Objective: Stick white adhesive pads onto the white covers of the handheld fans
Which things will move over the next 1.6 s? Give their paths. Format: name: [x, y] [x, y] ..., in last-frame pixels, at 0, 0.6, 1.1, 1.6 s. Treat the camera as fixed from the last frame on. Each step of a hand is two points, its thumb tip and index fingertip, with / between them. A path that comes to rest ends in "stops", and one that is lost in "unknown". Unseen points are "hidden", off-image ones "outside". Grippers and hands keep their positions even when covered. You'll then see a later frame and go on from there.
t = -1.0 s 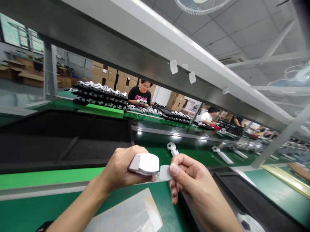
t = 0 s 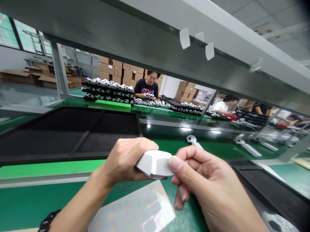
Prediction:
white soccer-ball handheld fan: [153, 164] [148, 171] [142, 163] [147, 157]
white adhesive pad: [164, 167] [152, 174] [145, 165] [151, 157]
left hand: [166, 174]/[157, 154] [148, 162]/[156, 134] [160, 176]/[152, 134] [161, 179]/[156, 135]
right hand: [162, 159]/[170, 169] [151, 155]/[131, 149] [134, 182]/[150, 141] [153, 166]/[162, 150]

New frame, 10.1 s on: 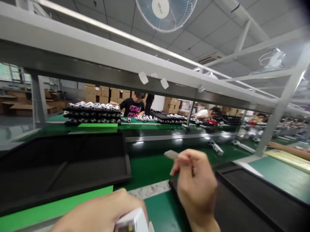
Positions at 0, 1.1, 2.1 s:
white soccer-ball handheld fan: [132, 222] [116, 202] [114, 204]
white adhesive pad: [171, 155] [121, 203] [118, 207]
left hand: outside [128, 207]/[131, 182] [126, 199]/[128, 182]
right hand: [179, 158]/[173, 164] [122, 186]/[125, 201] [123, 191]/[123, 204]

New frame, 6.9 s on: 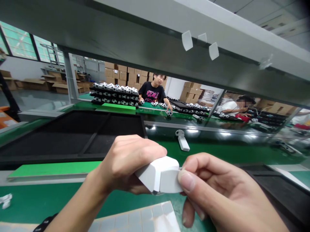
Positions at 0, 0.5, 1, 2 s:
white soccer-ball handheld fan: [155, 174] [154, 174] [155, 174] [158, 186]
white adhesive pad: hidden [169, 181] [169, 181] [162, 191]
left hand: [168, 177]/[167, 163] [167, 176]/[169, 162] [168, 179]/[167, 164] [161, 178]/[170, 156]

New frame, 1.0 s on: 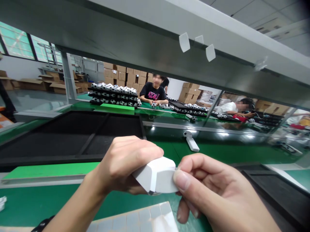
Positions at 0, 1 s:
white soccer-ball handheld fan: [152, 175] [155, 187]
white adhesive pad: [166, 181] [159, 191]
left hand: [166, 179]/[165, 164] [158, 178]/[167, 156]
right hand: [162, 188]/[178, 183] [147, 180]/[130, 177]

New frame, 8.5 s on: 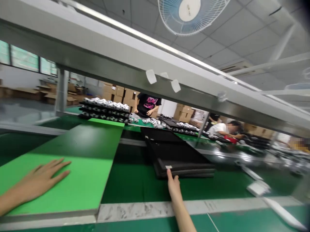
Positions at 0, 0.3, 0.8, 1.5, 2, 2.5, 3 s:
left hand: [67, 172]/[71, 168] [65, 171]/[68, 163] [65, 173]/[67, 163] outside/[65, 195] outside/[10, 182] outside outside
right hand: [169, 169]/[171, 169] [174, 166]/[172, 167] [160, 160]/[162, 161] [100, 206]/[107, 180] [81, 214]/[86, 192] [81, 214]/[88, 192] [81, 211]/[91, 183]

